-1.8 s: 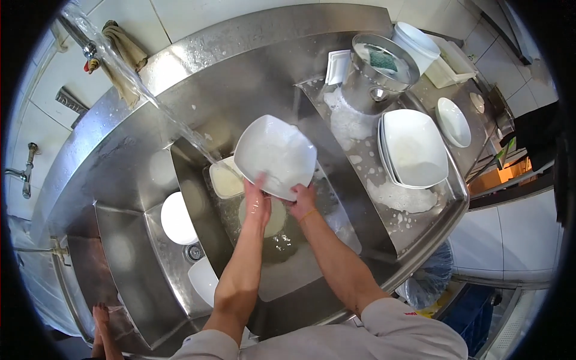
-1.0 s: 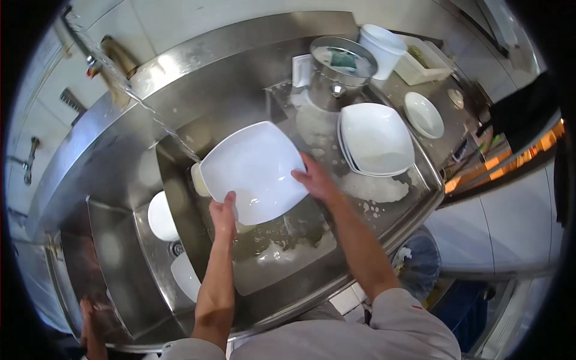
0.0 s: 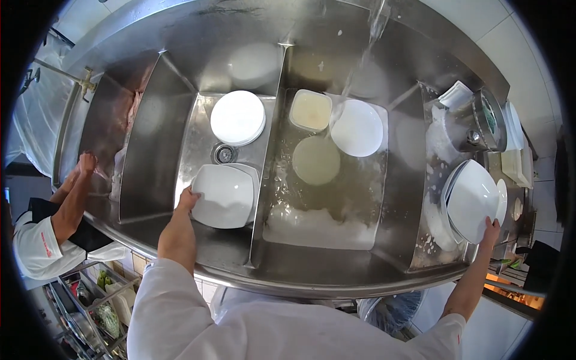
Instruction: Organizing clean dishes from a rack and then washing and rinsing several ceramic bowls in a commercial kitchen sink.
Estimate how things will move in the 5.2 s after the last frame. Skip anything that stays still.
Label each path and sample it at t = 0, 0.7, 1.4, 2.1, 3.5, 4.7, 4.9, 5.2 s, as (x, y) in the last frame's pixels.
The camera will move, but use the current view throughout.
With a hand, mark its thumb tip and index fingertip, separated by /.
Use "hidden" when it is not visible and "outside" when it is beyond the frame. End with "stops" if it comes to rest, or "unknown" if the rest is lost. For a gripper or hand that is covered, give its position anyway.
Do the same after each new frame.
white square ceramic bowl: (222, 195) (217, 185) stops
white square ceramic bowl: (473, 201) (474, 208) (458, 141) (349, 115) (347, 108) (367, 152) (353, 151) (380, 133)
left hand: (200, 194)/(199, 188) (229, 153)/(225, 139) (430, 130)/(427, 122) (346, 96)/(345, 77) (362, 111)/(361, 108) (382, 130)/(384, 109) (383, 131)/(382, 116) (350, 137)/(349, 134)
right hand: (488, 217)/(490, 220) (488, 216)/(490, 221) (484, 169)/(495, 161) (371, 126)/(365, 124) (364, 120)/(347, 117) (391, 167)/(386, 152) (382, 165)/(376, 149) (402, 157)/(412, 134)

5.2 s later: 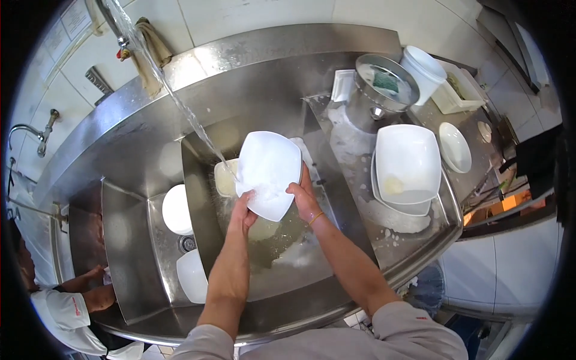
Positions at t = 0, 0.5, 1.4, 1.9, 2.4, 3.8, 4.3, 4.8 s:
white square ceramic bowl: (268, 175) (250, 236) (190, 274) stops
white square ceramic bowl: (409, 164) (409, 165) (334, 156) (238, 184) (256, 181) (252, 191) (245, 159) (128, 229)
white square ceramic bowl: (401, 207) (401, 207) (401, 207) (401, 207) (401, 207) (401, 207) (401, 207) (409, 179)
left hand: (249, 192)/(252, 187) (220, 230)/(218, 209) (167, 279)/(164, 271) (190, 206)/(188, 193) (274, 195)/(277, 175) (224, 187)/(223, 171) (195, 186)/(201, 162) (94, 262)/(85, 257)
right hand: (287, 189)/(293, 159) (431, 164)/(442, 158) (352, 160)/(360, 150) (254, 192)/(256, 185) (282, 184)/(283, 175) (255, 204)/(252, 201) (258, 146)/(257, 139) (438, 168)/(442, 164)

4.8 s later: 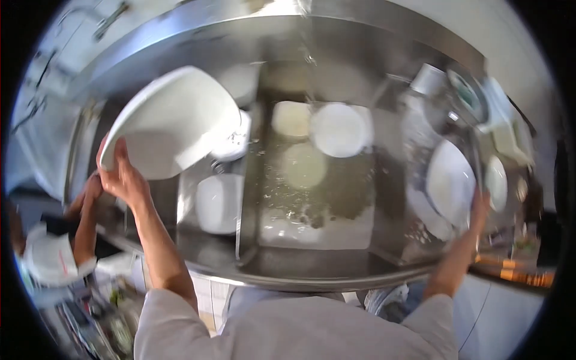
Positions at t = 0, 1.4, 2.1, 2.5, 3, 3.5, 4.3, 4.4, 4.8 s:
white square ceramic bowl: (171, 123) hidden hidden hidden hidden (218, 208) stops
white square ceramic bowl: (451, 184) (293, 120) (298, 144) (325, 138) (315, 151) (320, 151) (223, 133) (185, 143) (194, 202)
left hand: (119, 144)/(110, 138) (302, 136)/(307, 129) (337, 128)/(348, 112) (303, 122)/(295, 109) (311, 112)/(331, 112) (335, 101)/(346, 105) (196, 163)/(195, 159) (169, 172)/(169, 167) (168, 202)/(168, 198)
right hand: (478, 187)/(482, 186) (310, 134)/(319, 128) (326, 157)/(329, 146) (344, 157)/(350, 144) (335, 177)/(330, 167) (330, 179)/(326, 173) (480, 165)/(485, 155) (481, 178)/(489, 175) (468, 163)/(475, 157)

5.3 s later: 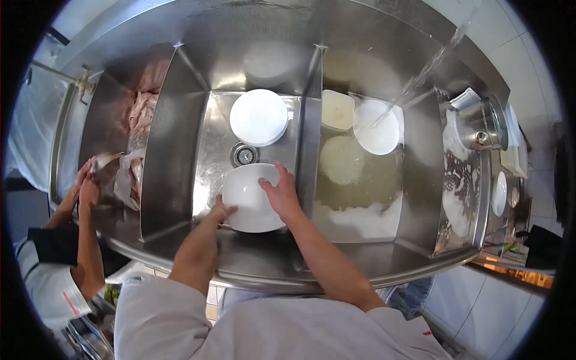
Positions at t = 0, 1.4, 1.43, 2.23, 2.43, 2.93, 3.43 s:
white square ceramic bowl: (254, 197) (225, 169) (225, 166) (405, 148) (410, 139) (392, 143) (401, 211)
stack of white square bowls: hidden hidden hidden (378, 179) (380, 168) (358, 139) (366, 201)
left hand: (238, 209)/(221, 196) (194, 164)/(212, 171) (191, 164)/(209, 171) (396, 109)/(394, 122) (414, 111)/(405, 111) (381, 100)/(377, 115) (392, 185)/(379, 168)
right hand: (261, 182)/(278, 165) (274, 152)/(279, 140) (285, 151)/(288, 137) (427, 175)/(420, 160) (426, 168)/(416, 155) (415, 162)/(403, 155) (411, 207)/(397, 200)

